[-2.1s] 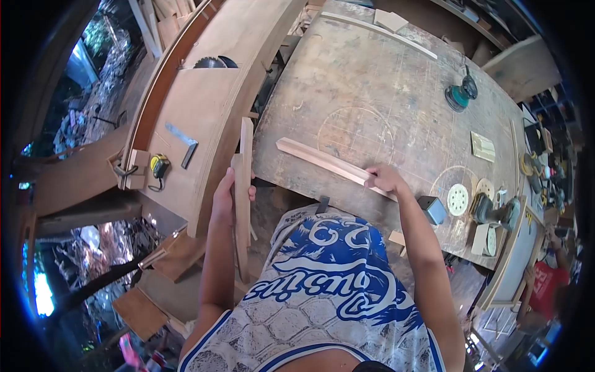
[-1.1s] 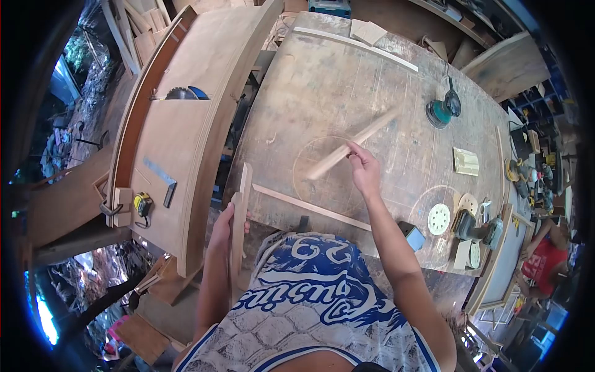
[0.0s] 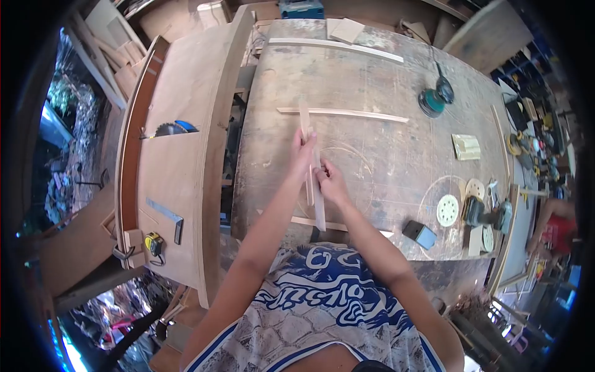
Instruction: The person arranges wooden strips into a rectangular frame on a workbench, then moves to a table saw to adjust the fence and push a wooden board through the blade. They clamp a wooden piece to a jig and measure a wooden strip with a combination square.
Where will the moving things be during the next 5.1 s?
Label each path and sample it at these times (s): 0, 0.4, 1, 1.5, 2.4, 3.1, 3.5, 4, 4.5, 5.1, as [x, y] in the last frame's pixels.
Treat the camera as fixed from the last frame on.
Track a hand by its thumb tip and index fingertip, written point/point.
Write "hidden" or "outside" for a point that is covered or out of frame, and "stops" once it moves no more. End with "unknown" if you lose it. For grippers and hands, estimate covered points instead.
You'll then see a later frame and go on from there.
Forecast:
long mitered wooden strip: [343, 113] [343, 113] [344, 112] [383, 144] [379, 162] [379, 180] stops
long mitered wooden strip: [327, 225] [327, 225] [326, 224] [298, 166] [286, 168] [274, 171] [279, 171] stops
short mitered wooden strip: [318, 186] [374, 185] [387, 129] [387, 153] [383, 201] [389, 198] [373, 125] [338, 107] stops
short mitered wooden strip: [307, 151] [290, 166] [284, 228] [285, 137] [282, 162] [262, 168] [274, 165] [280, 119] stops
left hand: [313, 134]/[308, 126] [294, 157]/[291, 147] [302, 225]/[295, 215] [299, 138]/[293, 129] [291, 162]/[280, 161] [273, 167]/[266, 167] [283, 165]/[277, 162] [290, 119]/[282, 112] [292, 111]/[290, 107] [295, 107]/[293, 105]
right hand: [314, 171]/[316, 161] [377, 176]/[378, 168] [374, 123]/[371, 112] [386, 155]/[392, 154] [380, 203]/[386, 198] [383, 195]/[391, 189] [364, 119]/[363, 113] [332, 109]/[323, 97] [327, 112]/[319, 101] [328, 110]/[321, 97]

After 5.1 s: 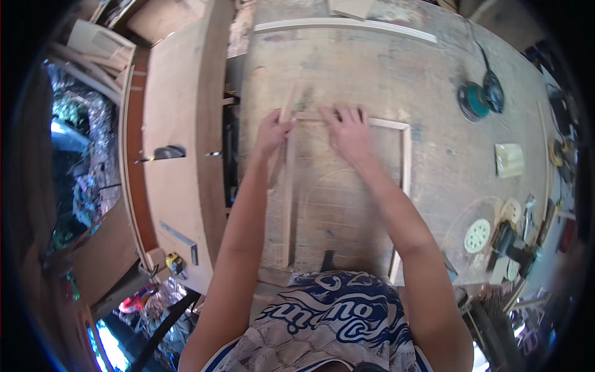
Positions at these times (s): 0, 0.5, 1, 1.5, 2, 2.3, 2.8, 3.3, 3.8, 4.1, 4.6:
long mitered wooden strip: [406, 193] [400, 205] [398, 205] [397, 205] [401, 200] [401, 201] [402, 199] stops
short mitered wooden strip: [281, 133] [281, 130] [282, 126] [283, 126] [280, 129] [281, 128] [281, 129] [269, 137] [305, 266] [323, 296] [329, 299]
left hand: [295, 120]/[293, 115] [293, 121]/[293, 113] [294, 121]/[293, 114] [294, 121]/[294, 114] [294, 121]/[292, 119] [294, 120]/[292, 117] [296, 122]/[292, 115] [280, 119]/[281, 116] [310, 262]/[323, 251] [328, 295]/[339, 285] [295, 301]/[297, 294]
right hand: [336, 125]/[325, 109] [404, 152]/[412, 138] [408, 133]/[415, 119] [407, 129]/[408, 120] [408, 128]/[410, 120] [408, 128]/[410, 120] [407, 128]/[410, 120] [416, 131]/[419, 122] [369, 267]/[371, 253] [351, 295]/[358, 278] [372, 303]/[374, 295]

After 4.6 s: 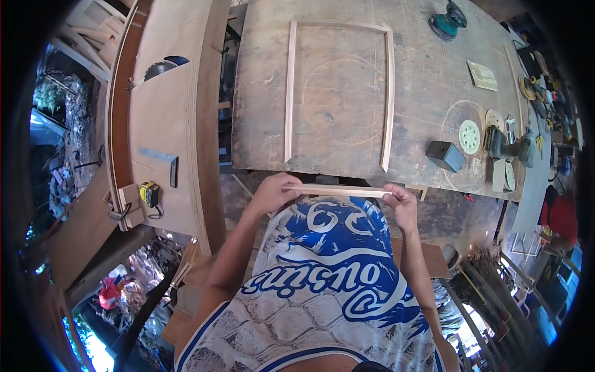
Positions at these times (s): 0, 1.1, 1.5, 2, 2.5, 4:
short mitered wooden strip: [337, 190] [334, 171] [336, 169] stops
left hand: [298, 193]/[299, 184] [285, 175]/[279, 168] [284, 170]/[280, 170] [289, 170]/[283, 155] [289, 168]/[286, 152] [284, 166]/[293, 154]
right hand: [385, 194]/[385, 185] [383, 179]/[388, 175] [385, 178]/[391, 170] [387, 178]/[382, 162] [390, 176]/[383, 163] [392, 176]/[386, 162]

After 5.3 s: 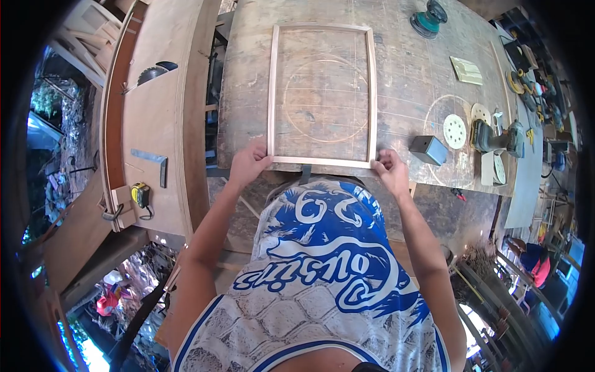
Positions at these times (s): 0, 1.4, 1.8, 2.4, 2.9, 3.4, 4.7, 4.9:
left hand: [271, 159]/[265, 146] [274, 22]/[270, 21] [277, 24]/[274, 22] [277, 24]/[274, 22] [278, 24]/[271, 22] [270, 49]/[264, 43] [274, 26]/[275, 19] [275, 27]/[277, 21]
right hand: [374, 164]/[381, 152] [373, 32]/[378, 30] [370, 29]/[371, 26] [370, 30]/[371, 27] [369, 31]/[370, 32] [384, 56]/[382, 53] [377, 32]/[375, 24] [372, 30]/[369, 22]

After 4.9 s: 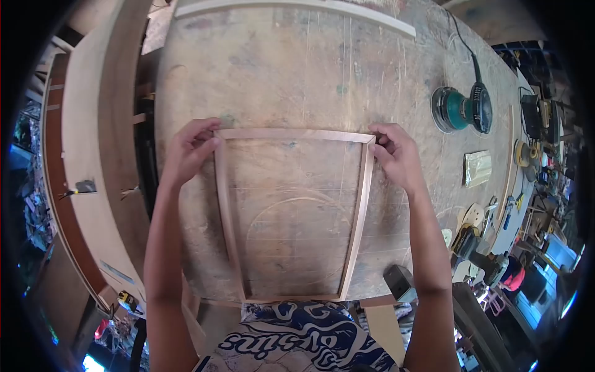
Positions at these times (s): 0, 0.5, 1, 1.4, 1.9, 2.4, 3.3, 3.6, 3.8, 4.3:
long mitered wooden strip: [360, 219] [359, 221] [358, 220] [357, 221] [354, 235] stops
long mitered wooden strip: [226, 218] [223, 217] [222, 218] [227, 221] [229, 235] stops
left hand: [216, 143]/[218, 124] [217, 141]/[222, 128] [217, 141]/[222, 130] [218, 142]/[222, 130] [218, 263]/[215, 249] [243, 312]/[241, 304] [267, 313]/[264, 306] [271, 328]/[270, 323] [272, 324]/[271, 320] [258, 328]/[252, 326]
right hand: [375, 148]/[373, 129] [371, 147]/[368, 135] [370, 147]/[367, 137] [371, 145]/[365, 135] [350, 269]/[348, 259] [344, 308]/[343, 304] [349, 317]/[348, 314] [352, 314]/[346, 312] [351, 313]/[347, 311] [346, 311]/[346, 308]

